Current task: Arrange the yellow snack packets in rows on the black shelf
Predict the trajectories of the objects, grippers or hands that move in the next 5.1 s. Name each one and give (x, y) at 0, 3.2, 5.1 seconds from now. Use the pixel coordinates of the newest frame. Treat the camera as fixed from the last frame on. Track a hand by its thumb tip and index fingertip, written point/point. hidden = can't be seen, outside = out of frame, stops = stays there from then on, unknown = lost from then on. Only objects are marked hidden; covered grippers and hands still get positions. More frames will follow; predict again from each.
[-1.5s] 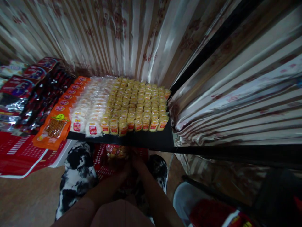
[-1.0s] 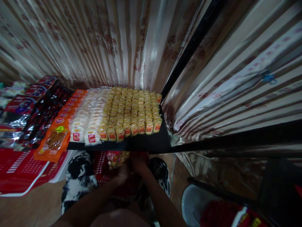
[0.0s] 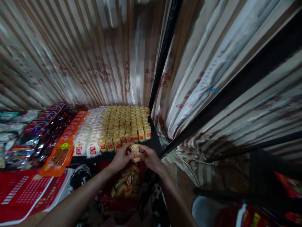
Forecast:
yellow snack packet: (135, 151) hidden (148, 114)
left hand: (136, 152)/(135, 145) (153, 122)/(157, 122) unknown
right hand: (137, 152)/(133, 147) (158, 116)/(153, 117) unknown

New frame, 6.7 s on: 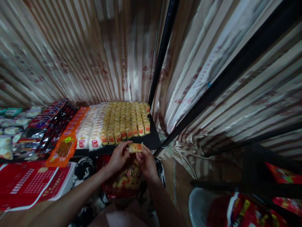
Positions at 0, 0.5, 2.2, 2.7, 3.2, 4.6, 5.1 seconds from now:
yellow snack packet: (135, 148) (146, 132) hidden hidden hidden (149, 111) (149, 111)
left hand: (128, 151)/(132, 143) (142, 130)/(141, 121) (150, 108)/(151, 108) (149, 108)/(150, 107) (155, 119)/(159, 118) (129, 164)/(131, 165) (131, 164)/(133, 166)
right hand: (142, 148)/(143, 145) (148, 133)/(150, 132) unknown

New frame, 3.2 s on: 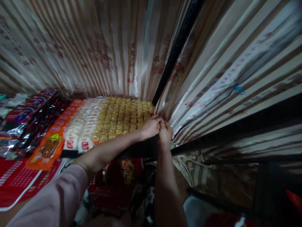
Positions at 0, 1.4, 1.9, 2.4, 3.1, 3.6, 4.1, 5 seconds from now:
yellow snack packet: hidden hidden hidden (120, 178) (121, 164) (142, 135) (159, 109) (154, 111)
left hand: (160, 124)/(164, 123) (124, 168)/(125, 169) (126, 167)/(128, 170) (124, 167)/(124, 166) (123, 165)/(120, 165) (143, 134)/(143, 132) (159, 108)/(159, 104) (154, 112)/(153, 109)

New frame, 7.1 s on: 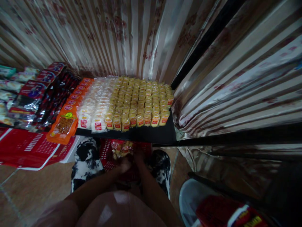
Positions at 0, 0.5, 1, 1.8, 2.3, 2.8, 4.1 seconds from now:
yellow snack packet: hidden hidden (129, 154) (132, 153) (147, 158) (153, 151) (175, 104)
left hand: (136, 157)/(136, 158) (131, 153)/(134, 155) (129, 153)/(130, 149) (133, 159)/(132, 147) (146, 162)/(148, 155) (148, 153)/(148, 149) (180, 103)/(181, 96)

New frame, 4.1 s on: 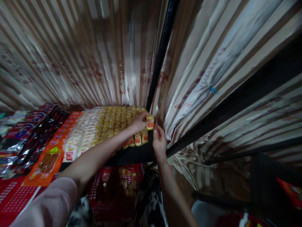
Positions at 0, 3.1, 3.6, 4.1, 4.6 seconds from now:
yellow snack packet: hidden hidden hidden (116, 187) (113, 181)

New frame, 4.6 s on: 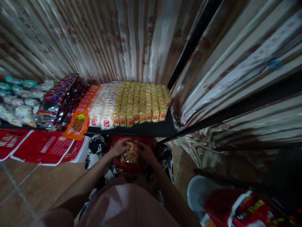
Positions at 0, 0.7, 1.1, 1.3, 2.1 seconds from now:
yellow snack packet: (131, 146) (148, 131) (169, 110) (177, 102) (172, 107)
left hand: (130, 147)/(132, 140) (146, 132)/(151, 125) (166, 110)/(172, 103) (175, 102)/(181, 95) (170, 104)/(173, 102)
right hand: (136, 148)/(134, 143) (152, 135)/(152, 131) (168, 122)/(173, 113) (174, 115)/(179, 105) (174, 111)/(171, 108)

